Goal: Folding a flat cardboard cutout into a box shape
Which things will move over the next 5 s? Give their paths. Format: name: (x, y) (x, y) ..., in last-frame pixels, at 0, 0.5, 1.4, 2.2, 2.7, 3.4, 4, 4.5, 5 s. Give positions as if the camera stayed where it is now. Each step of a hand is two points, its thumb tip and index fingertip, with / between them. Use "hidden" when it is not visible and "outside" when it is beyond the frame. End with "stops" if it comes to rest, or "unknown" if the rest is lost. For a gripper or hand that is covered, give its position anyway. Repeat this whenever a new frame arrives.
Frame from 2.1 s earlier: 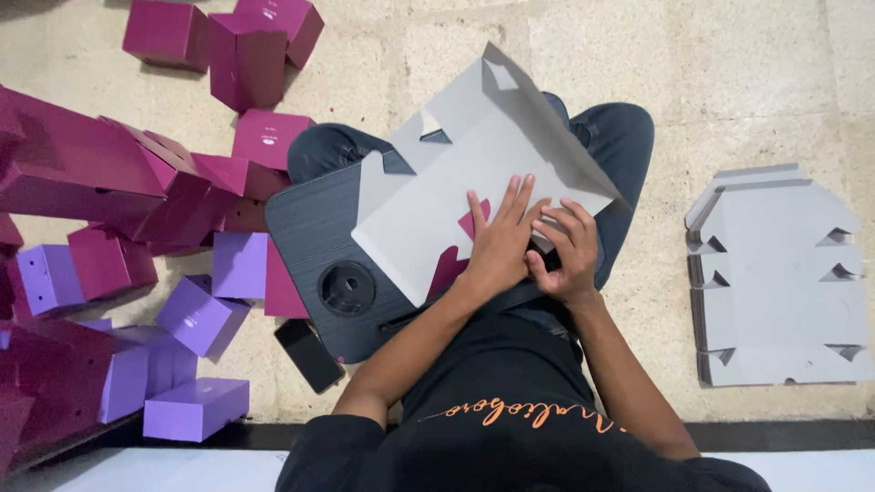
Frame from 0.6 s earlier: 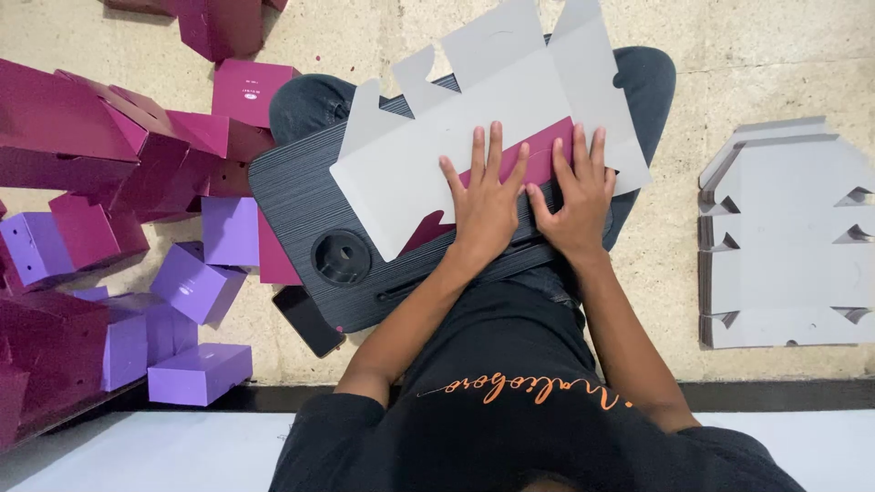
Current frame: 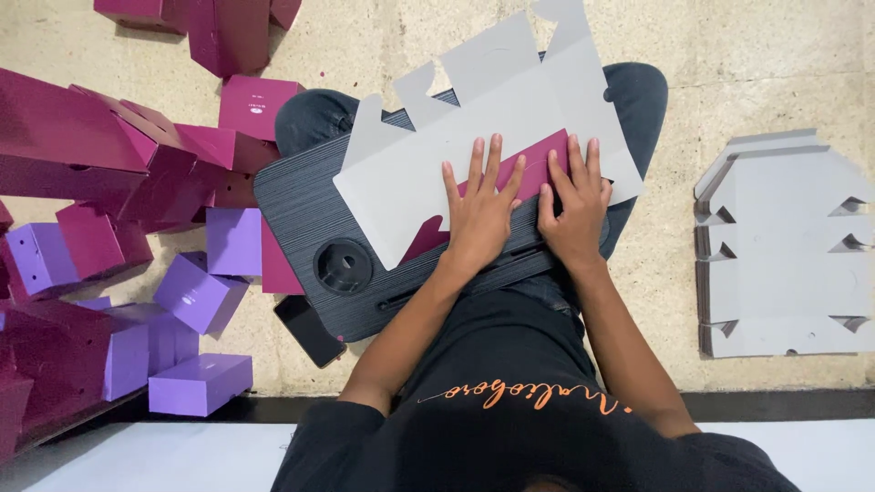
left hand: (518, 201)/(525, 159) (519, 201)/(525, 159) (520, 200)/(523, 157) (520, 201)/(524, 161) (524, 203)/(521, 166) (523, 206)/(521, 169) (519, 206)/(520, 170) (520, 208)/(518, 164) (507, 224)/(515, 184)
right hand: (544, 185)/(548, 152) (544, 186)/(548, 154) (545, 184)/(547, 155) (548, 178)/(548, 155) (543, 189)/(542, 160) (549, 187)/(543, 161) (572, 169)/(552, 153) (562, 211)/(540, 174) (645, 206)/(598, 174)

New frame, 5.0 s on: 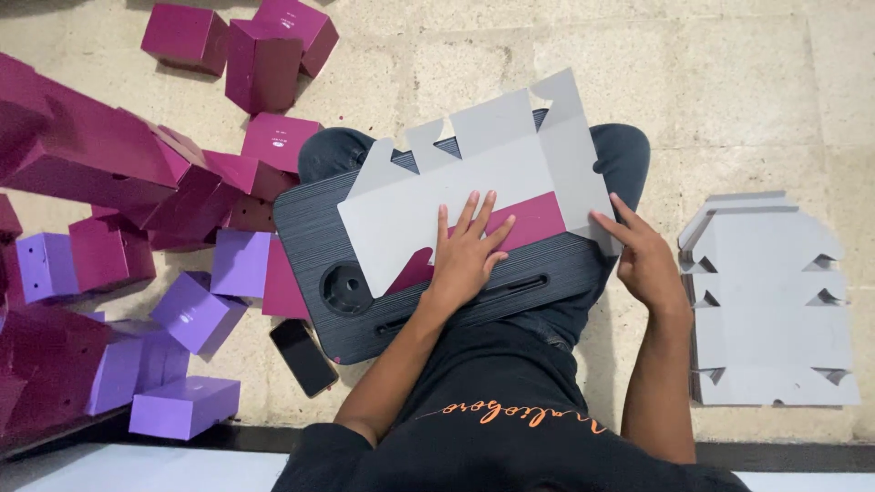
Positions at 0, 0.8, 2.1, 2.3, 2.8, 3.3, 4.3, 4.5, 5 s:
grey and magenta cardboard box cutout: (477, 189) (475, 188) (434, 200) (434, 199) (433, 198) stops
left hand: (507, 256)/(515, 219) (500, 258)/(514, 222) (517, 244)/(522, 219) (517, 243)/(526, 215) (522, 254)/(530, 210) (526, 246)/(524, 203) (520, 241)/(528, 212) stops
right hand: (632, 245)/(590, 214) (600, 252)/(591, 239) (521, 230)/(523, 237) (525, 222)/(520, 244) (539, 215)/(534, 231) (538, 212)/(552, 240) (561, 207)/(558, 237) (572, 211)/(562, 243) (533, 217)/(551, 239)

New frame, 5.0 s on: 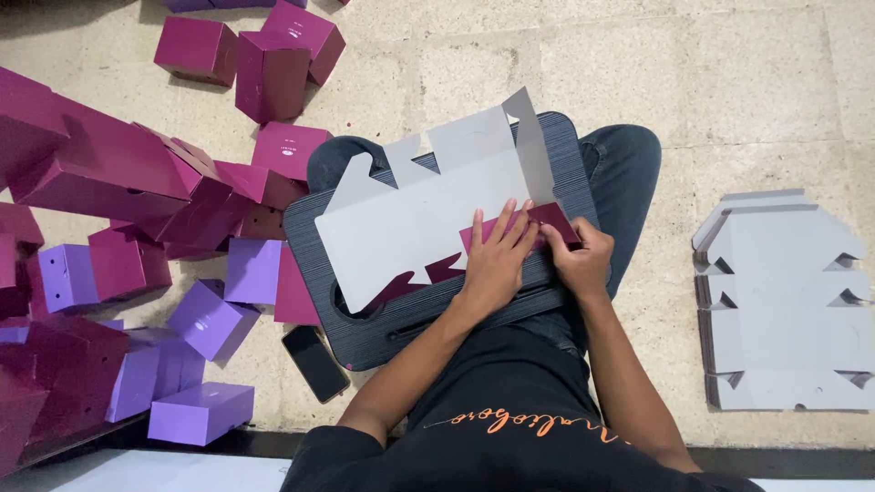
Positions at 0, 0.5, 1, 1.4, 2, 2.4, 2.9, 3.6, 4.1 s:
grey and magenta cardboard box cutout: (443, 200) (465, 191) (491, 165) (468, 183) (528, 191) (528, 201) (501, 174) (491, 177) (481, 182)
left hand: (528, 251)/(538, 223) (540, 273)/(548, 258) (499, 231)/(527, 232) (491, 232)/(509, 261) (516, 241)/(499, 236) (516, 239)/(515, 224) (511, 239)/(512, 256) (506, 241)/(518, 270) (544, 236)/(532, 266)
right hand: (542, 223)/(561, 244) (594, 209)/(578, 230) (620, 205)/(593, 218) (599, 221)/(587, 215) (523, 268)/(539, 273) (527, 242)/(523, 269) (553, 238)/(547, 255) (537, 231)/(525, 235) (534, 249)/(533, 258)

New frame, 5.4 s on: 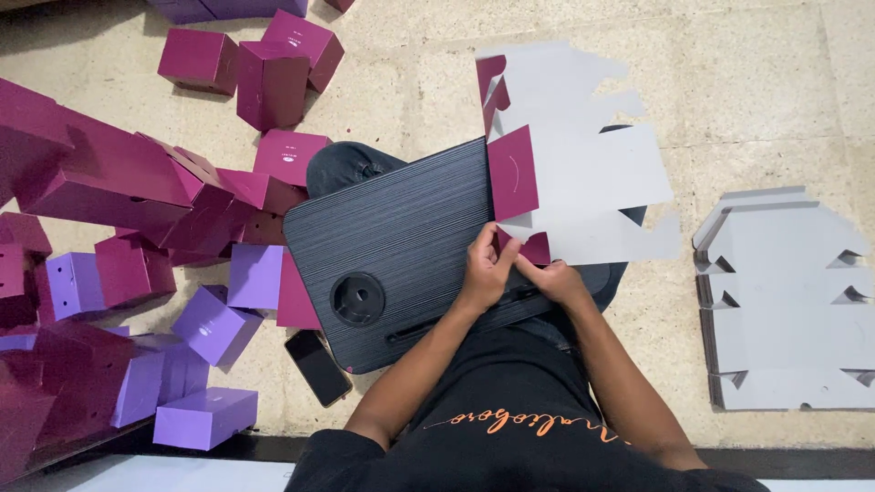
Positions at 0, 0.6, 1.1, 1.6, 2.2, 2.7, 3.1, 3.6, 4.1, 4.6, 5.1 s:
grey and magenta cardboard box cutout: (567, 153) (537, 155) (536, 155) (555, 169) (581, 200) (574, 181) (568, 174) (553, 161) (545, 161) (562, 178) (554, 176)
left hand: (517, 239)/(517, 228) (481, 228)/(480, 210) (474, 221)/(465, 196) (453, 209)/(451, 189) (501, 236)/(496, 257) (498, 236)/(495, 258) (521, 254)/(496, 274) (519, 246)/(516, 268) (529, 253)/(501, 283) (508, 241)/(489, 281) (514, 248)/(498, 283)
right hand: (534, 261)/(510, 247) (629, 220)/(595, 183) (544, 241)/(540, 237) (509, 257)/(490, 283) (507, 236)/(500, 271) (510, 244)/(511, 258) (518, 240)/(517, 264) (532, 229)/(519, 253) (537, 231)/(522, 260) (521, 236)/(508, 263) (530, 239)/(510, 269)

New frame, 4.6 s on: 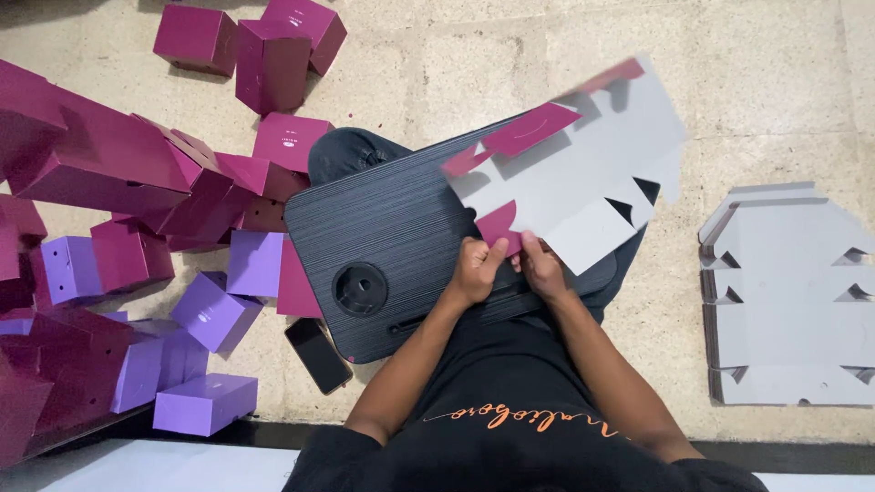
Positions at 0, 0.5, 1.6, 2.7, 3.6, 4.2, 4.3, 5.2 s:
grey and magenta cardboard box cutout: (570, 169) (562, 167) (562, 174) (548, 178) (537, 179) (528, 184) stops
left hand: (514, 233)/(493, 274) (520, 240)/(503, 277) (506, 234)/(511, 265) (529, 242)/(514, 234) (509, 229)/(516, 259) (514, 238)/(521, 263) (515, 240)/(521, 257) (520, 232)/(519, 266)

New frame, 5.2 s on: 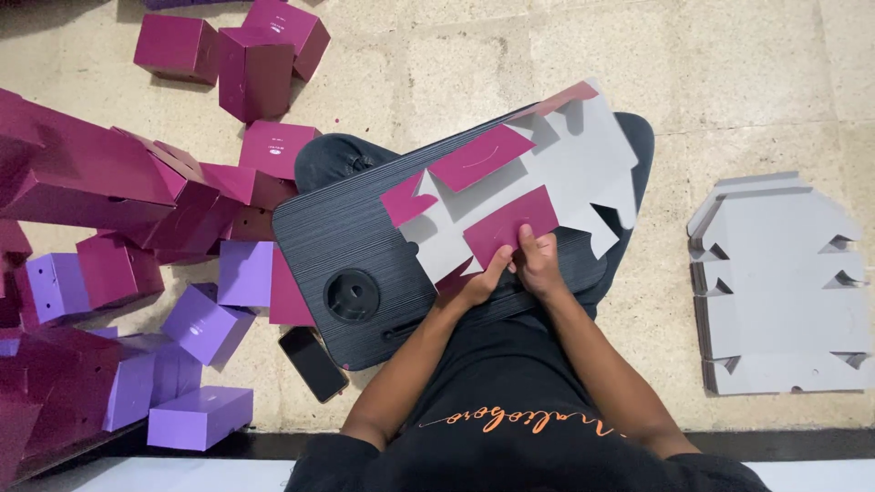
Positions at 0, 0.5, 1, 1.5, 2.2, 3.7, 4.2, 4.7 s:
grey and magenta cardboard box cutout: (517, 186) (509, 182) (508, 184) (508, 184) (506, 183) (502, 185) (502, 187) (488, 197)
left hand: (508, 233)/(508, 266) (510, 240)/(506, 249) (506, 241)/(496, 238) (518, 251)/(513, 259) (503, 242)/(503, 258) (502, 238)/(511, 262) (497, 236)/(508, 261) (500, 234)/(507, 252)
right hand: (524, 229)/(510, 257) (524, 227)/(506, 253) (506, 239)/(506, 250) (533, 226)/(507, 253) (508, 235)/(504, 252) (527, 220)/(510, 245) (530, 227)/(509, 242) (514, 226)/(512, 246)

